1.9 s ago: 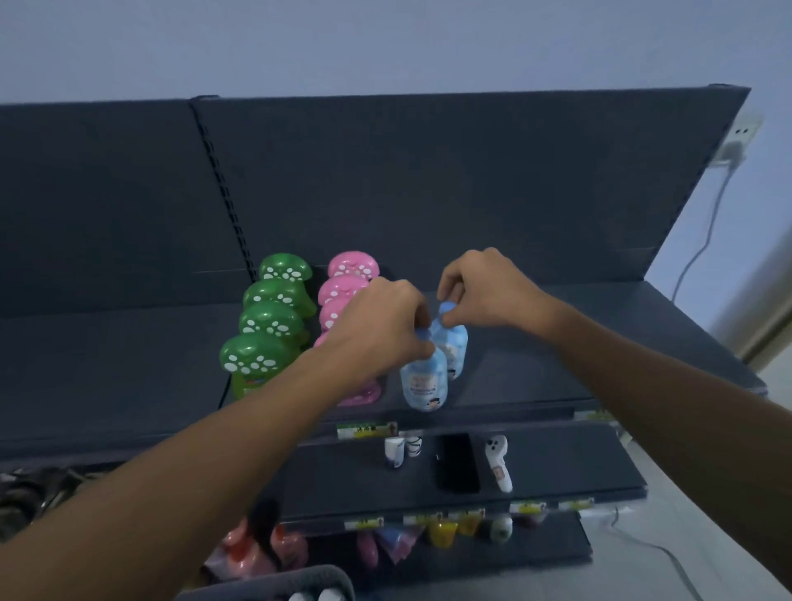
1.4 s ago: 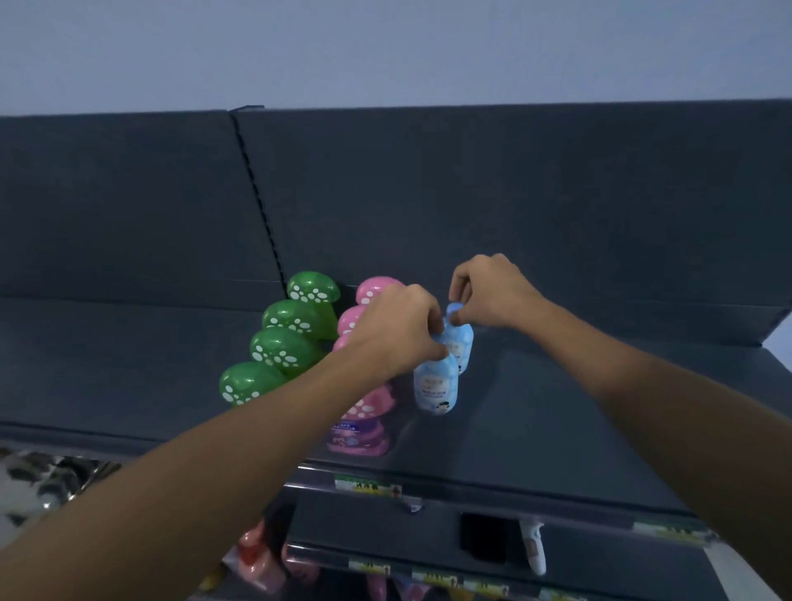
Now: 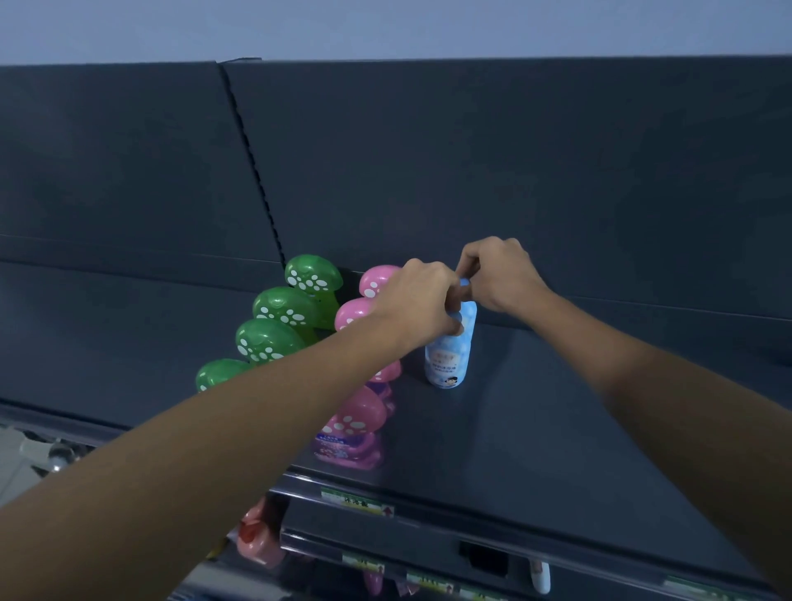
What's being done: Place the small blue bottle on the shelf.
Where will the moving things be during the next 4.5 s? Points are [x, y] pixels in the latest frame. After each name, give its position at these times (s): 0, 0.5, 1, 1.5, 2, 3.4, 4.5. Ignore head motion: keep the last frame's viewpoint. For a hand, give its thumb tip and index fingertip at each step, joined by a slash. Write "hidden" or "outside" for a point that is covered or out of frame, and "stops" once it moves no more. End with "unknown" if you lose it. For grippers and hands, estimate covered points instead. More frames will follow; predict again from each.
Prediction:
small blue bottle: [467, 316] [456, 301] stops
left hand: [459, 323]/[451, 309] [442, 302]/[441, 304] [298, 326]/[303, 329] [72, 497]/[81, 492] outside outside outside/[107, 579]
right hand: [459, 295]/[465, 284] [456, 277]/[459, 272] [348, 308]/[346, 306] [119, 482]/[115, 481] outside/[146, 600] outside outside

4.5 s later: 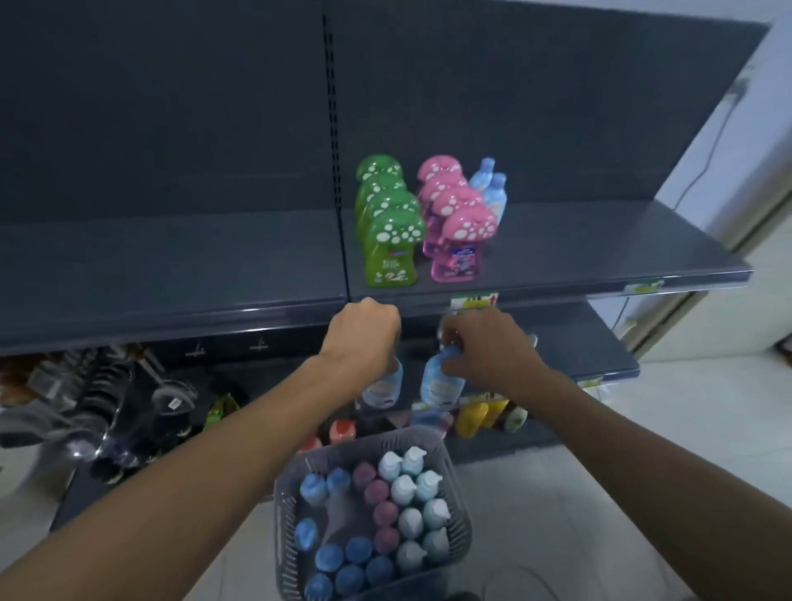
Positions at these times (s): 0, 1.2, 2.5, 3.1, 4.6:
small blue bottle: [442, 378] [557, 219] [529, 209] [529, 212] [510, 213]
small blue bottle: [382, 385] [544, 245] [529, 238] [528, 240] [518, 239]
left hand: [388, 357]/[388, 338] [547, 217]/[546, 208] [536, 205]/[530, 202] [537, 206]/[532, 200] [322, 354]/[314, 340]
right hand: [452, 355]/[447, 343] [551, 203]/[554, 193] [518, 199]/[525, 187] [521, 199]/[524, 188] [366, 344]/[362, 323]

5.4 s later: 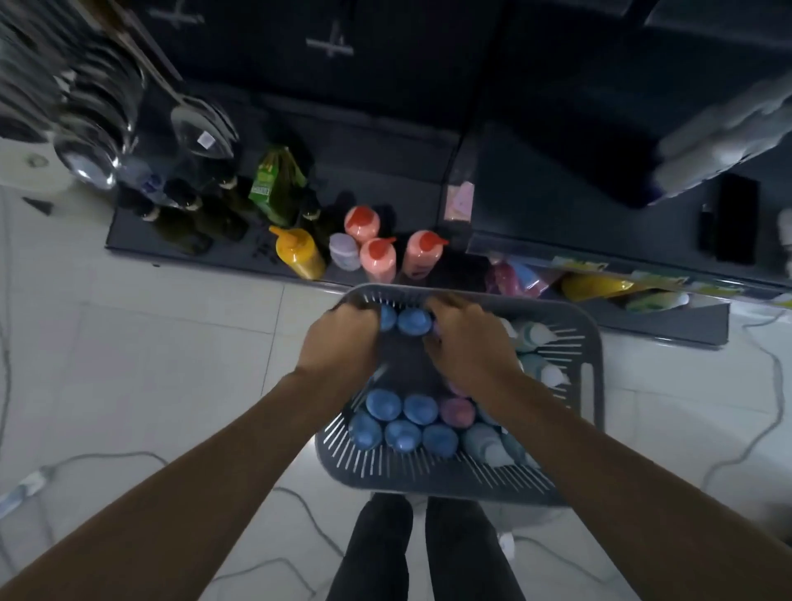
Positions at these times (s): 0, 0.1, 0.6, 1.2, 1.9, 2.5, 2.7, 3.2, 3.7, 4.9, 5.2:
small blue bottle: [415, 321] [415, 321] [407, 321] [429, 319] [680, 343] hidden hidden hidden hidden hidden hidden
small blue bottle: [385, 317] [385, 317] [390, 320] [399, 323] [539, 315] hidden hidden hidden hidden outside outside
left hand: [367, 336]/[373, 319] [373, 333]/[376, 317] [373, 317]/[380, 307] [369, 313]/[373, 296] [534, 230]/[552, 191] unknown
right hand: [431, 330]/[430, 317] [429, 327]/[426, 318] [423, 342]/[419, 325] [444, 329]/[449, 316] outside/[785, 275] unknown

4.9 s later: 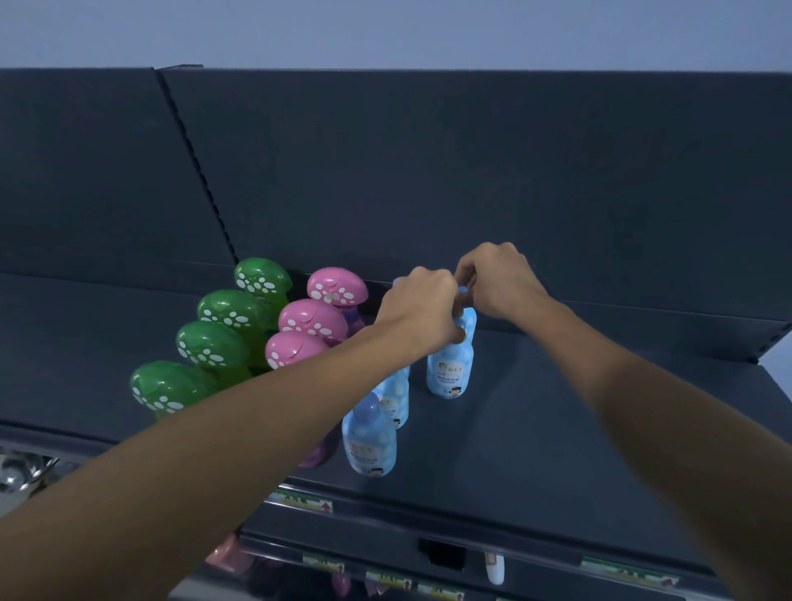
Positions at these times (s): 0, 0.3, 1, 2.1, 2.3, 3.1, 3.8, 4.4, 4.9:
small blue bottle: [465, 321] [466, 321] [452, 310] stops
left hand: [459, 329]/[451, 308] [458, 329]/[455, 314] [369, 297]/[367, 292] outside outside outside outside outside outside
right hand: [458, 303]/[461, 293] [456, 301]/[459, 294] [413, 285]/[410, 272] outside/[30, 598] outside outside outside outside outside

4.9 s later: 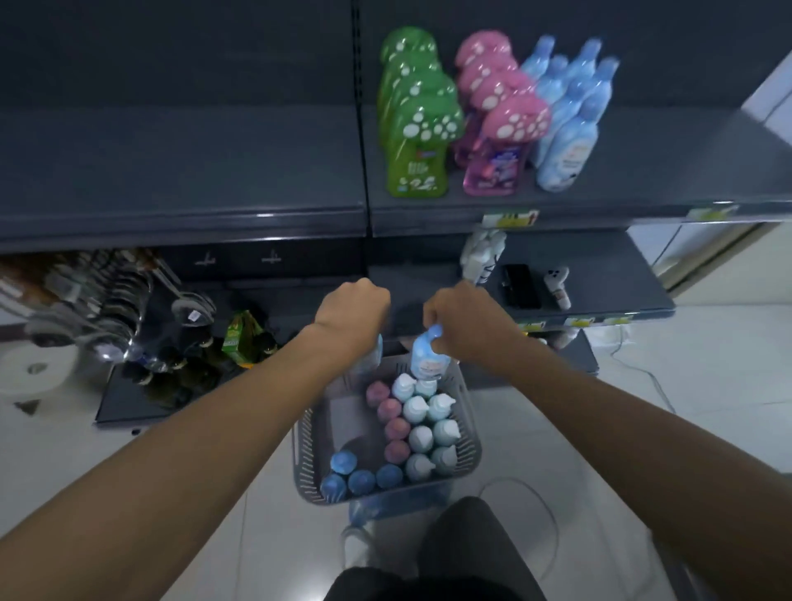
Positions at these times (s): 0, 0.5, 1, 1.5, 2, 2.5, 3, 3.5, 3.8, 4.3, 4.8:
small blue bottle: [429, 354] [541, 287] [653, 196] [670, 132] [647, 117] [645, 110] [636, 113] [620, 110] stops
small blue bottle: [369, 357] [461, 289] [606, 224] [660, 157] [644, 145] [626, 152] [618, 155] stops
left hand: [359, 322]/[367, 313] [469, 261]/[462, 244] [620, 189]/[610, 173] [683, 117]/[678, 106] [671, 102]/[666, 95] [656, 104]/[650, 95] [659, 101]/[653, 92] [666, 87]/[641, 82] [618, 54]/[596, 60] [442, 129]/[429, 125] [335, 278]/[328, 276]
right hand: [440, 337]/[432, 329] [563, 253]/[560, 240] [691, 157]/[685, 150] [701, 94]/[698, 89] [668, 85]/[666, 80] [656, 86]/[676, 70] [653, 84]/[655, 72] [650, 83]/[652, 62] [636, 58]/[634, 42] [495, 118]/[495, 100] [393, 273]/[390, 258]

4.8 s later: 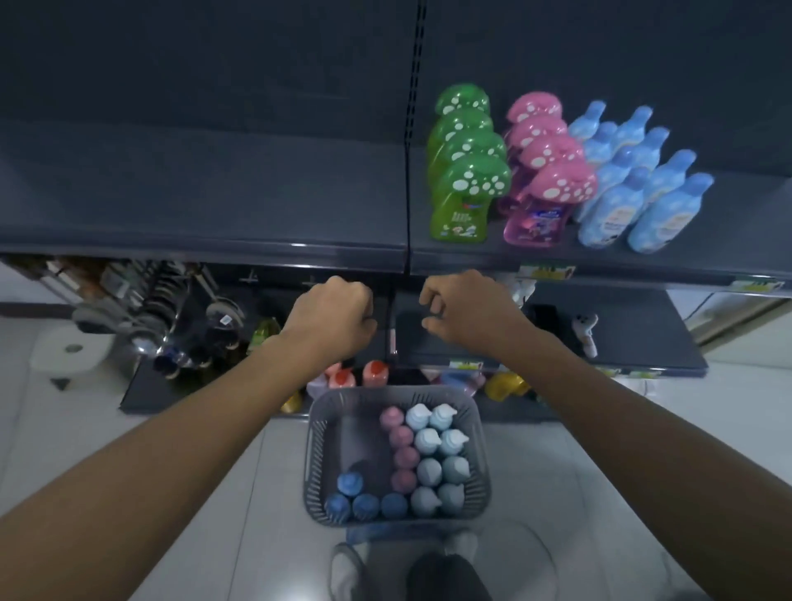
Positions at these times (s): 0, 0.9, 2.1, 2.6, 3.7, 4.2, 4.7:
small blue bottle: [350, 483] [348, 477] [367, 434] [408, 409] outside outside outside
small blue bottle: [337, 507] hidden hidden hidden [779, 321] outside outside
left hand: [371, 320]/[364, 316] [338, 500]/[342, 492] [343, 448]/[343, 443] [365, 386]/[372, 376] [637, 278]/[640, 257] [755, 229]/[746, 210] [772, 187]/[759, 173]
right hand: [427, 321]/[425, 305] [358, 484]/[355, 476] [376, 438]/[370, 431] [418, 400]/[410, 392] [728, 269]/[712, 256] outside/[787, 212] outside/[789, 162]

